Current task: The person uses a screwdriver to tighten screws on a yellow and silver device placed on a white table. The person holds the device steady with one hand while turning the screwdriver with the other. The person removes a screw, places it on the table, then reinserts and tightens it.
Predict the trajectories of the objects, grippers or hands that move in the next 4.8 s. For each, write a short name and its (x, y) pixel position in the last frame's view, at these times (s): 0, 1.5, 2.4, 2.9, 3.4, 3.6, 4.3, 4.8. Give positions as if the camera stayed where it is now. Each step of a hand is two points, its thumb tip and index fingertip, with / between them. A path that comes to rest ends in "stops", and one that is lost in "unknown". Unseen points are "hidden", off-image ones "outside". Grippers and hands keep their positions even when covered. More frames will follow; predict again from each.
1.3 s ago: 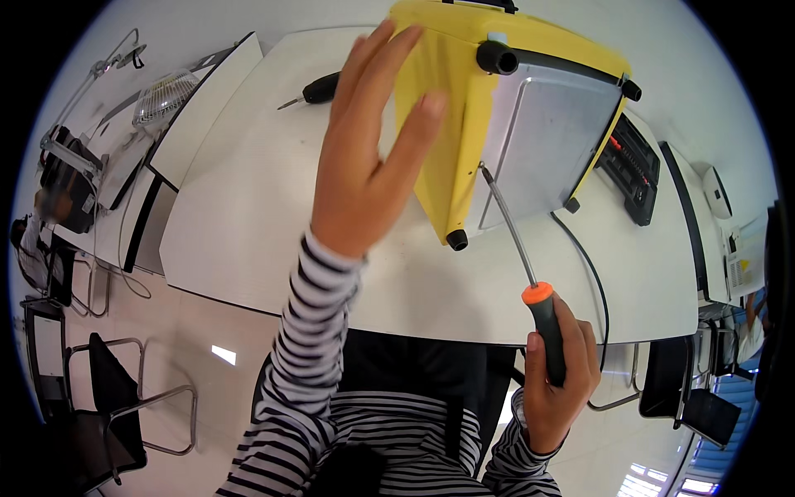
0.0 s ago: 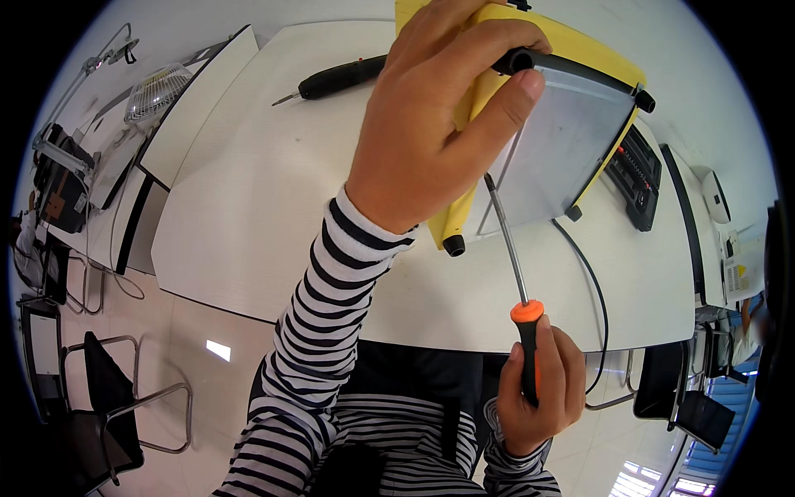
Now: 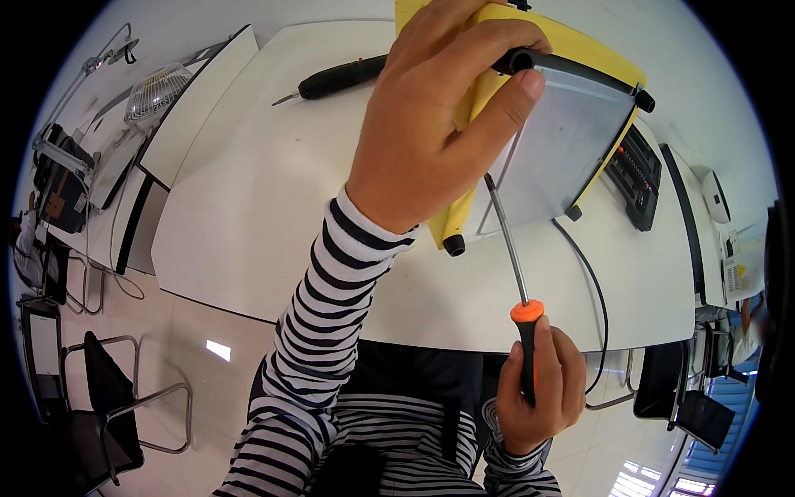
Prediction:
orange and dark green screwdriver: (525, 302) (524, 299) (531, 293) (529, 294) (527, 289) (521, 285) (502, 272) (502, 269)
yellow and silver toaster oven: (522, 124) (520, 122) (519, 121) (519, 121) (519, 121) (519, 121) (519, 121) (509, 111)
left hand: (531, 80)/(516, 40) (510, 115)/(505, 36) (533, 312)/(541, 290) (539, 312)/(545, 317) (532, 307)/(549, 311) (526, 299)/(551, 307) (490, 284)/(513, 293) (394, 211)/(408, 213)
right hand: (525, 343)/(545, 318) (533, 340)/(543, 318) (556, 400)/(572, 352) (527, 389)/(563, 384) (528, 402)/(588, 377) (527, 390)/(574, 369) (497, 391)/(563, 349) (510, 360)/(553, 329)

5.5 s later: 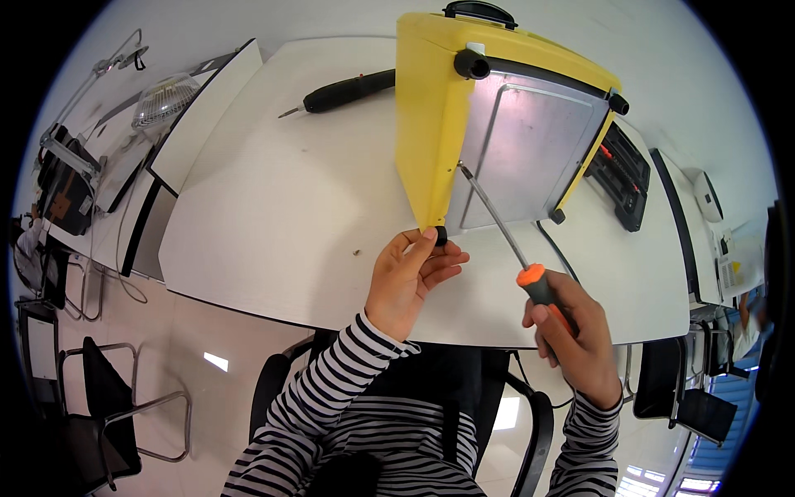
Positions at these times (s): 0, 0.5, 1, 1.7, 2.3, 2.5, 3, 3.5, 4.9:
orange and dark green screwdriver: (525, 266) (520, 267) (526, 272) (525, 278) (534, 280) (530, 277) (532, 274) (542, 273) (557, 260)
yellow and silver toaster oven: (502, 122) (510, 112) (523, 119) (521, 125) stops
left hand: (430, 228)/(441, 237) (443, 26)/(454, 14) (481, 36)/(499, 43) (486, 39)/(503, 46) stops
right hand: (539, 307)/(532, 284) (537, 309)/(526, 291) (541, 311)/(535, 294) (551, 304)/(521, 297) (555, 312)/(561, 273) (551, 311)/(558, 271) (541, 313)/(558, 268) (571, 297)/(568, 269) (589, 282)/(596, 253)

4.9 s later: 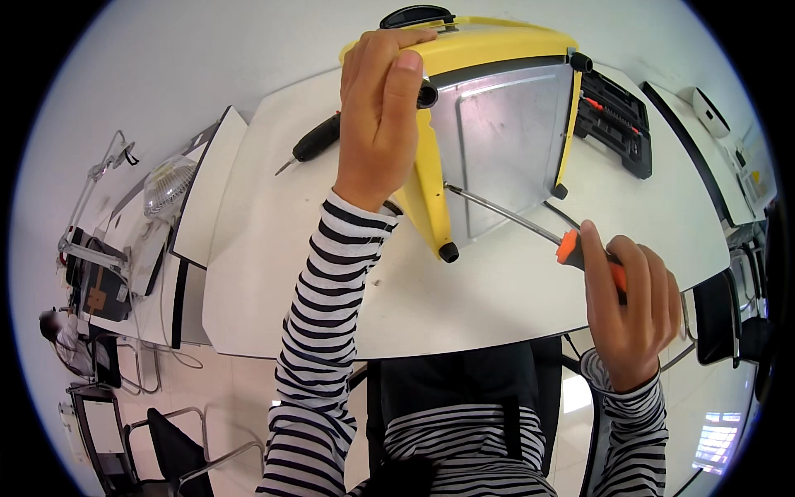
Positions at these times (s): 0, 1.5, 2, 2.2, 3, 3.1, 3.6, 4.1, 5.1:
orange and dark green screwdriver: (560, 242) (544, 271) (545, 280) (547, 274) (553, 272) (551, 272) (552, 269) (558, 257) (536, 278)
left hand: (409, 58)/(432, 51) (416, 62)/(437, 51) (424, 61)/(440, 50) (423, 62)/(439, 55) (427, 64)/(439, 53) (425, 64)/(438, 53) (416, 64)/(435, 54) (412, 62)/(436, 53) (409, 197)/(403, 147)
right hand: (601, 254)/(596, 225) (568, 312)/(567, 268) (592, 311)/(582, 285) (585, 312)/(585, 280) (587, 308)/(586, 271) (581, 311)/(583, 270) (592, 302)/(568, 286) (589, 279)/(581, 252) (567, 311)/(560, 287)

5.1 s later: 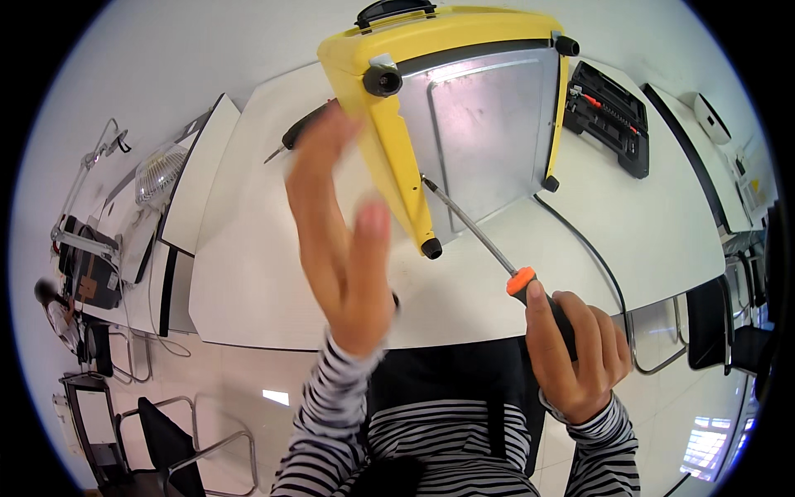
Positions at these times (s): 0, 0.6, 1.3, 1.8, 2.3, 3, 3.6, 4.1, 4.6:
orange and dark green screwdriver: (515, 275) (504, 277) (492, 275) (474, 276) (457, 269) (447, 277) (441, 282) (479, 277) (487, 268)
yellow and silver toaster oven: (453, 122) (453, 122) (453, 122) (453, 122) (453, 122) (453, 122) (444, 119) (440, 117) (433, 118)
left hand: (372, 189)/(369, 137) (517, 303)/(535, 299) (498, 288)/(531, 305) (466, 291)/(516, 308) (443, 279)/(502, 298) (406, 282)/(453, 279) (377, 254)/(365, 212) (414, 271)/(402, 226) (463, 309)/(478, 277)
right hand: (548, 310)/(540, 285) (552, 355)/(577, 300) (525, 369)/(542, 348) (502, 373)/(538, 342) (509, 350)/(492, 350) (458, 387)/(498, 332) (474, 361)/(452, 352) (496, 371)/(490, 346) (530, 369)/(533, 302)

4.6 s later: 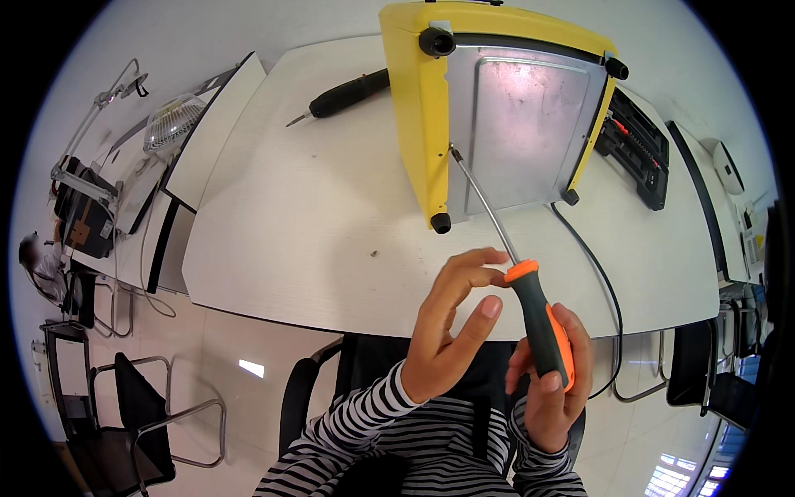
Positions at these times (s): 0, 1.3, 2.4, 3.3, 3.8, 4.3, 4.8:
orange and dark green screwdriver: (518, 266) (475, 265) (464, 268) (479, 263) (516, 254) (524, 322) (521, 325)
yellow and silver toaster oven: (493, 111) (493, 111) (493, 111) (495, 109) (497, 110) (500, 135) (494, 144)
left hand: (492, 303)/(508, 273) (477, 291)/(500, 287) (466, 297)/(484, 284) (416, 211)/(437, 224) (426, 210)/(448, 230) (456, 256)/(481, 274) (472, 306)/(509, 316)
right hand: (549, 372)/(554, 307) (513, 350)/(467, 331) (521, 350)/(434, 341) (519, 304)/(471, 310) (534, 297)/(489, 285) (525, 375)/(552, 328) (521, 377)/(549, 331)

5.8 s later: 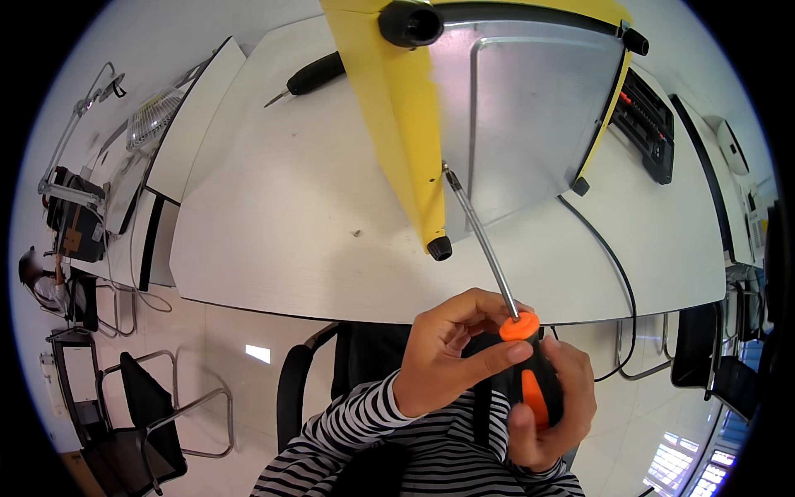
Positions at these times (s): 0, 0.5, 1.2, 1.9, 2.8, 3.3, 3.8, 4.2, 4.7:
orange and dark green screwdriver: (514, 314) (503, 318) (495, 313) (483, 307) (488, 306) (482, 299) (475, 299) stops
left hand: (524, 353)/(520, 314) (500, 350)/(514, 307) (490, 335)/(514, 336) (477, 335)/(495, 328) (468, 323)/(509, 329) (472, 321)/(512, 337) (454, 307)/(500, 324) (469, 326)/(488, 328) (442, 311)/(507, 334)
right hand: (513, 399)/(552, 339) (501, 428)/(544, 366) (477, 410)/(530, 366) (492, 380)/(495, 370) (490, 397)/(493, 377) (478, 389)/(520, 356) (484, 378)/(504, 358) (487, 375)/(482, 369) (461, 394)/(513, 369)

